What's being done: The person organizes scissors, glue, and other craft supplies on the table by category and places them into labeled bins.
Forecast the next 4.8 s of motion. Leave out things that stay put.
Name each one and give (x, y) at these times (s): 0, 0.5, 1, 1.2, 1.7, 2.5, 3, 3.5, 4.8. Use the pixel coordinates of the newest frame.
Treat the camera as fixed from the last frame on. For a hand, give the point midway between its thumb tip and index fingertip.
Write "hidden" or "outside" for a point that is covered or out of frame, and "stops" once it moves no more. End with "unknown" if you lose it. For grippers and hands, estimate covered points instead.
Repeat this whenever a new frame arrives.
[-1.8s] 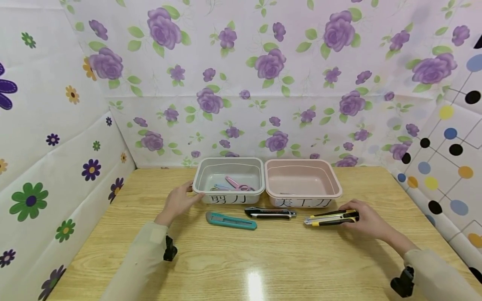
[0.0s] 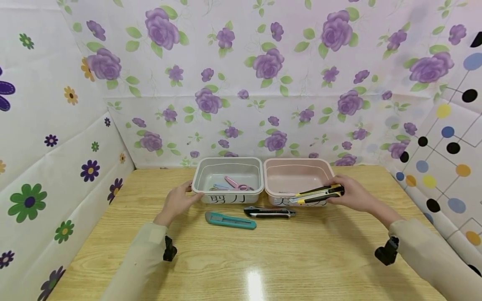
yellow and black utility knife: (318, 195) (317, 185) (311, 180) (308, 178) (303, 179) (297, 185) stops
right hand: (320, 192) (318, 183) (314, 179) (311, 178) (305, 178) (300, 182) (300, 182) (300, 180) (294, 183)

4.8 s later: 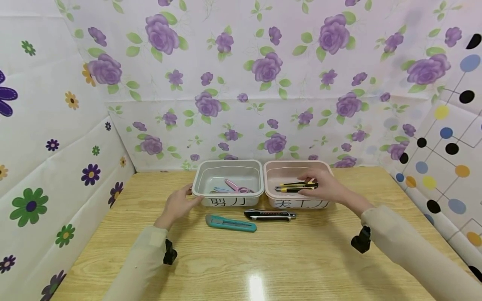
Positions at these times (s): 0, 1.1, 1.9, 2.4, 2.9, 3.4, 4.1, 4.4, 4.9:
black and silver utility knife: (270, 215) (270, 215) (270, 215) (270, 215) (270, 216) (270, 221) (280, 219) (285, 213) (294, 202)
right hand: (294, 185) (274, 214) (269, 218) (269, 215) (268, 216) (270, 220) (282, 218) (286, 212) (297, 201)

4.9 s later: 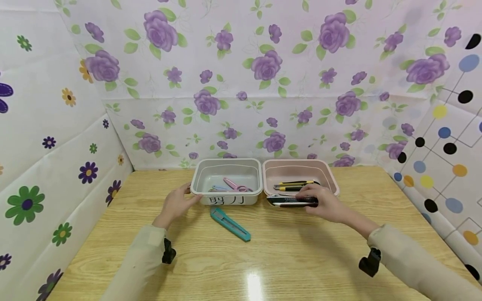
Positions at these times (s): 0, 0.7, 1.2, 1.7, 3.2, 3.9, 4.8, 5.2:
black and silver utility knife: (293, 201) (298, 185) (304, 179) (303, 178) (299, 185) stops
right hand: (295, 200) (301, 186) (305, 180) (304, 179) (301, 179) (292, 174) (260, 200) (247, 213)

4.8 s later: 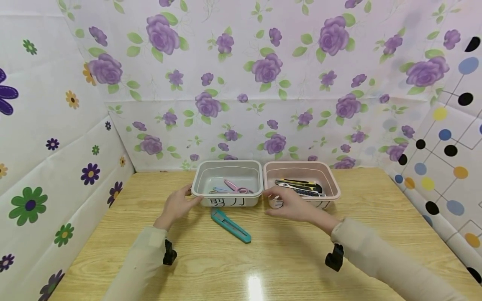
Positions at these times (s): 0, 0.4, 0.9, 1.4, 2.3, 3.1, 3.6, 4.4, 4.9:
teal utility knife: (230, 226) (230, 226) (230, 226) (230, 225) (231, 224) (239, 222) (247, 215) (263, 203) (275, 194)
right hand: (261, 202) (247, 214) (238, 221) (229, 224) (233, 224) (242, 220) (251, 215) (266, 203) (277, 196)

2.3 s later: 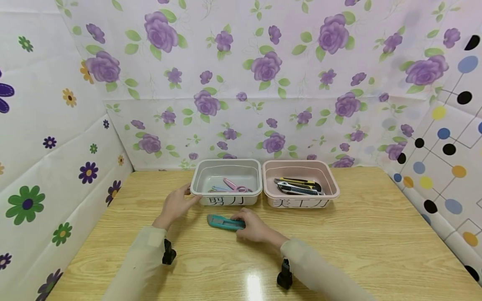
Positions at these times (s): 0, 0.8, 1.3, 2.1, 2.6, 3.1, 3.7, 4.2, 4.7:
teal utility knife: (230, 223) (238, 221) (246, 214) (262, 202) (274, 193) (282, 190) (294, 185) (297, 184) (297, 182)
right hand: (232, 223) (241, 219) (250, 214) (265, 202) (276, 194) (285, 191) (296, 186) (301, 184) (301, 182)

